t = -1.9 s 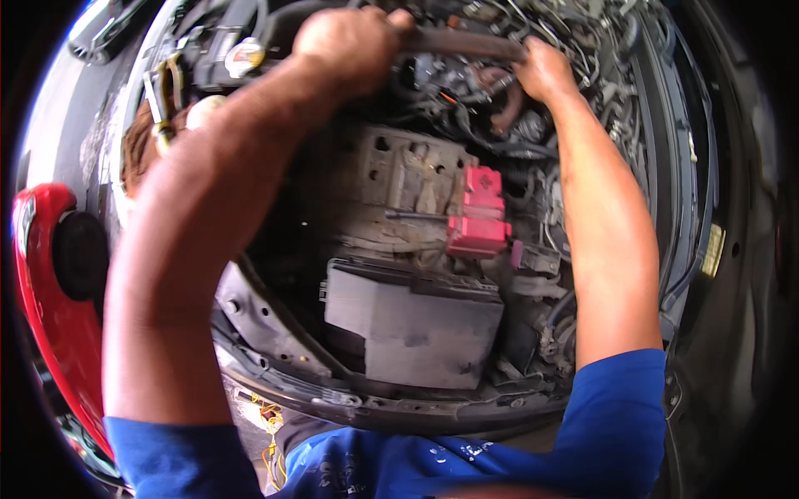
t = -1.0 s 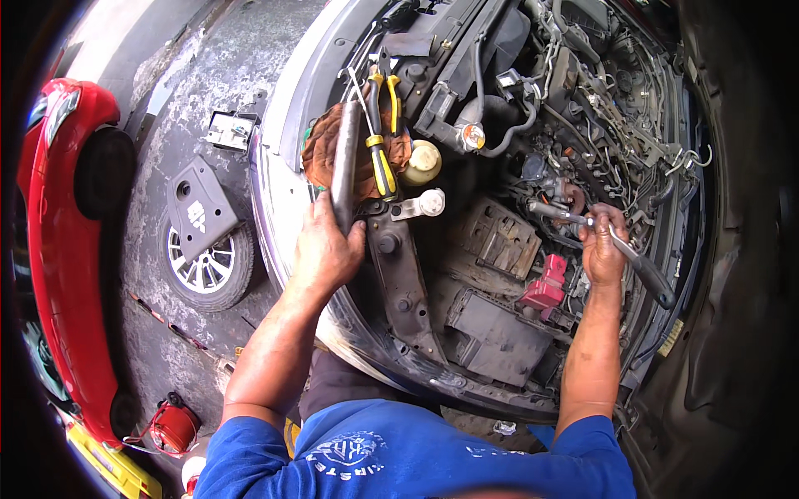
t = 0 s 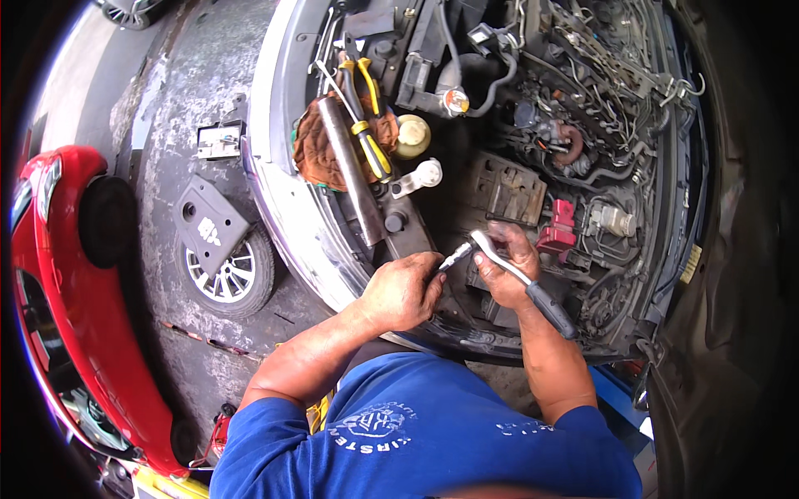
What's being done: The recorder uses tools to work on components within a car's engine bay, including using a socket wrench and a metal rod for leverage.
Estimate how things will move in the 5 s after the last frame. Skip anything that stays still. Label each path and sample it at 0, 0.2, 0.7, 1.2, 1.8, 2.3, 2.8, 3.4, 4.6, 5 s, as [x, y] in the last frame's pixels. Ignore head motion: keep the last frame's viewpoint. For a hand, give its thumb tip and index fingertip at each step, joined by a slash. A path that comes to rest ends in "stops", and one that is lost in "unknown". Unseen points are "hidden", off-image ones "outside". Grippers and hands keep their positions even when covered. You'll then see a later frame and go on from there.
ratchet wrench with dark grip: [524, 282] [547, 250] [549, 263] [559, 273] [560, 281] [542, 294] [525, 302] [516, 286] [590, 184] [570, 168]
chrome socket extension bar: [449, 261] [352, 199] [340, 179] [340, 179] [340, 179] [340, 179] [340, 179] [340, 179] hidden hidden
short chrome socket: hidden hidden hidden hidden [363, 129] [425, 233] [459, 262] [480, 297] hidden hidden
left hand: [440, 280]/[438, 265] [358, 219]/[350, 207] [325, 89]/[318, 73] [321, 43]/[323, 36] [363, 142]/[357, 118] [428, 247]/[424, 227] [464, 275]/[451, 260] [478, 283]/[487, 297] [293, 96]/[274, 91] [290, 111]/[254, 107]
right hand: [479, 253]/[492, 224] [495, 217]/[510, 191] [506, 240]/[517, 218] [518, 246]/[532, 229] [517, 257]/[530, 236] [490, 271]/[504, 246] [475, 273]/[494, 251] [529, 291]/[501, 287] [589, 199]/[585, 180] [569, 171]/[564, 164]

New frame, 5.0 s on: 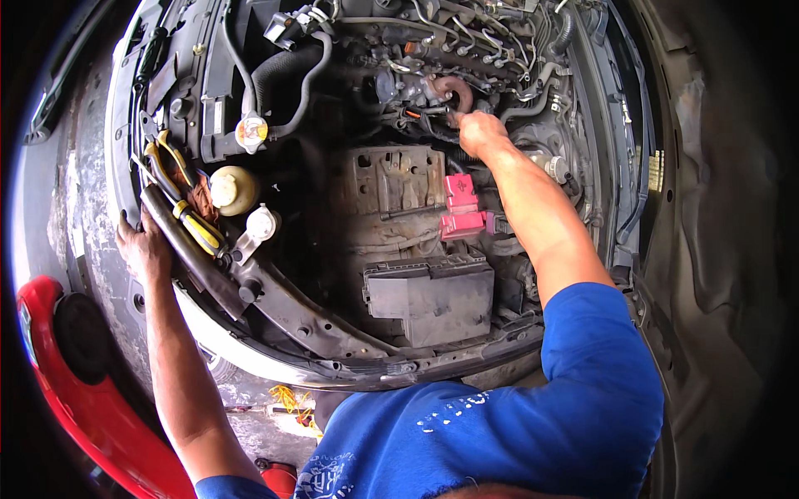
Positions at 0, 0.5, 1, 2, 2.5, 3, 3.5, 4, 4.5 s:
ratchet wrench with dark grip: [469, 126] [463, 126] [465, 121] [464, 116] [456, 125] [455, 129] [447, 133] [458, 122] [454, 127]
left hand: [144, 204]/[120, 212] [142, 203]/[123, 212] [140, 206]/[123, 213] [142, 205]/[125, 214] [139, 209]/[122, 218] [135, 211]/[122, 218] [134, 214]/[120, 221] [141, 206]/[124, 216] [129, 215]/[117, 221]
right hand: [468, 130]/[461, 123] [459, 129]/[456, 122] [460, 122]/[458, 117] [461, 124]/[464, 131] [454, 140]/[456, 146] [444, 146]/[450, 149] [442, 142]/[447, 139] [460, 134]/[463, 139] [453, 138]/[457, 138]

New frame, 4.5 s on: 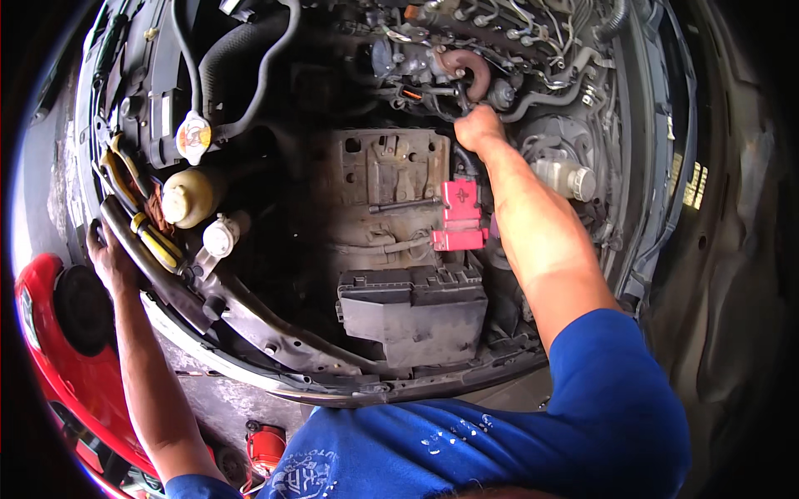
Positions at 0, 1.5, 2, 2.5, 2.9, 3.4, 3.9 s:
ratchet wrench with dark grip: [467, 109] [468, 92] [460, 118] [472, 88] [468, 118] [481, 113] [489, 116]
right hand: [464, 122]/[469, 121] [473, 106]/[486, 101] [463, 140]/[461, 135] [476, 113]/[485, 109] [464, 140]/[462, 132] [460, 123]/[468, 127] [474, 127]/[489, 132]

